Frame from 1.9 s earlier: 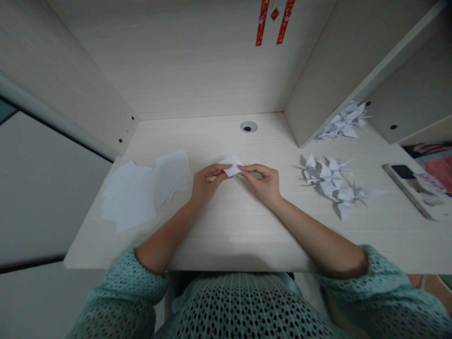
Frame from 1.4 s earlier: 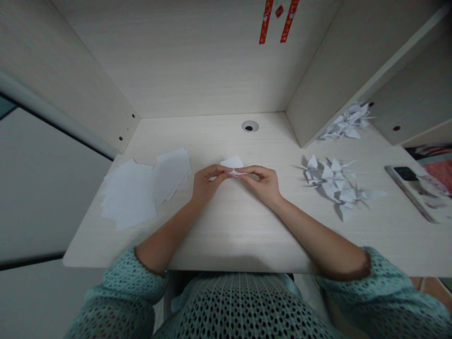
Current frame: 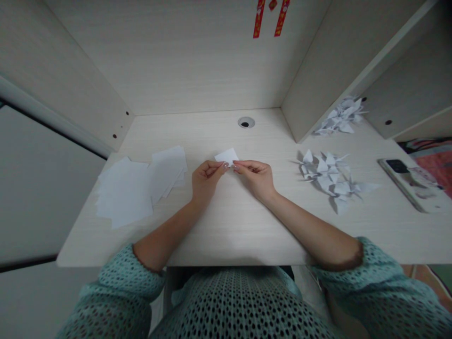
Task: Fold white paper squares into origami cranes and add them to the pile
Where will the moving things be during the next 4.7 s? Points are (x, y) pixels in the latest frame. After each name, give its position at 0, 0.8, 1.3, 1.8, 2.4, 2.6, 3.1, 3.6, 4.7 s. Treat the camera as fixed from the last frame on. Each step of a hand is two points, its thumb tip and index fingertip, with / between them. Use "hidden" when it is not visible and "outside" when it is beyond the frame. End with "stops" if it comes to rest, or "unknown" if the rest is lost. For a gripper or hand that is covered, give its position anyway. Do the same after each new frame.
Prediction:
left hand: (228, 167)/(224, 166) (226, 165)/(223, 167) (225, 165)/(221, 167) (226, 165)/(219, 168) (231, 171)/(215, 159) (229, 169)/(215, 159) (227, 166)/(222, 161) (225, 165)/(218, 156) (225, 165)/(226, 154)
right hand: (234, 167)/(234, 163) (234, 167)/(234, 163) (233, 169)/(233, 164) (234, 169)/(235, 164) (235, 167)/(246, 170) (235, 168)/(246, 171) (235, 166)/(248, 170) (232, 170)/(242, 167) (230, 176)/(233, 152)

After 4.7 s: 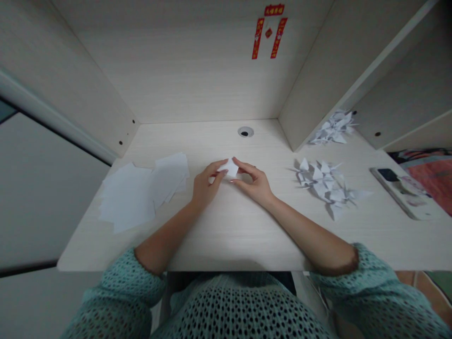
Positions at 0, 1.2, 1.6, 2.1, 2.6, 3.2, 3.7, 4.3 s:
left hand: (226, 172)/(227, 161) (228, 173)/(226, 168) (228, 173)/(225, 167) (230, 174)/(225, 165) (233, 178)/(226, 163) (234, 177)/(231, 166) (232, 174)/(229, 167) (231, 174)/(227, 165)
right hand: (231, 182)/(234, 159) (235, 173)/(235, 172) (236, 172)/(236, 172) (237, 173)/(238, 169) (237, 172)/(239, 169) (238, 170)/(240, 168) (235, 175)/(243, 165) (239, 173)/(243, 163)

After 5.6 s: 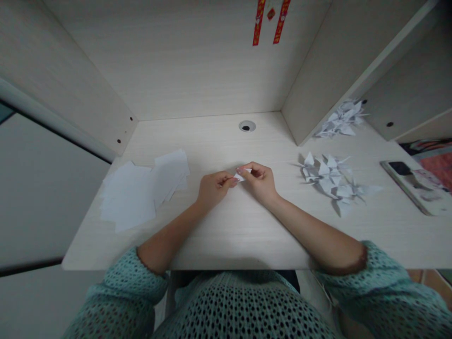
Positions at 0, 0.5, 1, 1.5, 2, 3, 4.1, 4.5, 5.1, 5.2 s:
folded white origami paper: (239, 176) (232, 164) (231, 177) (230, 171) (224, 166) (229, 164) (230, 167) (237, 175) stops
left hand: (236, 179)/(235, 184) (231, 171)/(230, 176) (227, 168)/(229, 173) (225, 165)/(228, 169) (220, 162)/(220, 164) (231, 172)/(225, 157) (233, 173)/(228, 160) (240, 182)/(236, 170) stops
right hand: (237, 170)/(237, 172) (237, 171)/(239, 155) (237, 171)/(231, 171) (237, 169)/(239, 167) (233, 177)/(226, 169) (233, 173)/(234, 173) (240, 167)/(243, 167) (241, 175)/(235, 166) (242, 171)/(241, 172) (243, 171)/(242, 171)

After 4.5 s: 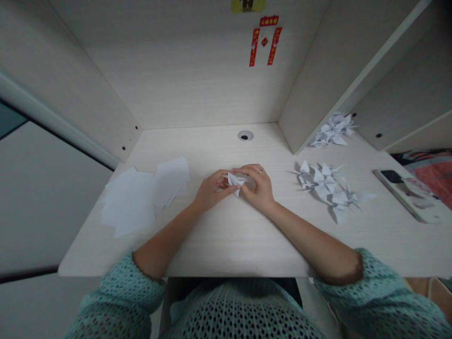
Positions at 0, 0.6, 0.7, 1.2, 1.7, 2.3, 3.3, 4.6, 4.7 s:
folded white origami paper: (236, 182) (233, 180) (233, 180) (227, 174) (228, 172) (229, 174) (228, 178) stops
left hand: (239, 188)/(235, 177) (237, 186)/(234, 175) (237, 186)/(234, 176) (231, 179)/(229, 169) (228, 177)/(223, 161) (228, 180)/(225, 163) (227, 179)/(232, 172) (225, 181)/(231, 167) (225, 181)/(232, 167)
right hand: (240, 182)/(234, 173) (241, 178)/(240, 179) (242, 177)/(241, 178) (241, 177)/(234, 172) (238, 176)/(244, 175) (234, 180)/(233, 171) (234, 183)/(229, 178) (232, 184)/(233, 169) (233, 182)/(233, 169)

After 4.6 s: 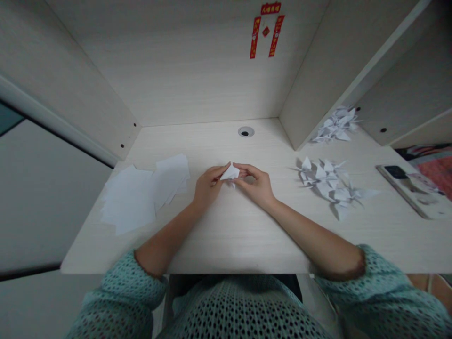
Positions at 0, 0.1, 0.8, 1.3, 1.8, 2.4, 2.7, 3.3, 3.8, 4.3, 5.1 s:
left hand: (225, 178)/(230, 163) (224, 178)/(232, 164) (234, 184)/(236, 167) (228, 178)/(233, 165) (227, 182)/(237, 170) (227, 183)/(236, 177) (230, 185)/(239, 184) (236, 190)/(237, 177) (232, 177)/(233, 168) (225, 171)/(229, 171) (224, 169)/(227, 170)
right hand: (232, 181)/(233, 166) (233, 180)/(233, 166) (236, 177)/(234, 164) (234, 177)/(232, 167) (235, 175)/(233, 168) (234, 176)/(232, 168) (235, 177)/(231, 169) (239, 172)/(235, 164) (236, 174)/(233, 167) (234, 179)/(227, 168) (235, 175)/(232, 168)

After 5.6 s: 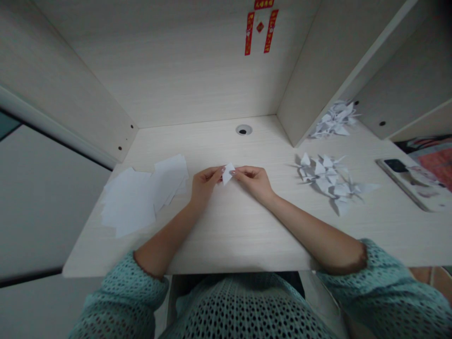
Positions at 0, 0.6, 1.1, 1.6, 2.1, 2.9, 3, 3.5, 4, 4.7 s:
left hand: (223, 170)/(226, 168) (220, 167)/(223, 169) (224, 172)/(225, 169) (232, 176)/(230, 168) (232, 175)/(232, 175) (228, 176)/(226, 164) (227, 175)/(224, 163) (228, 176)/(226, 167) (228, 176)/(225, 168) (232, 179)/(228, 184)
right hand: (232, 172)/(231, 172) (234, 176)/(228, 161) (229, 184)/(227, 166) (235, 172)/(233, 170) (235, 170)/(237, 163) (233, 174)/(233, 172) (233, 175)/(232, 173) (232, 177)/(228, 175) (233, 175)/(231, 170) (235, 173)/(235, 169)

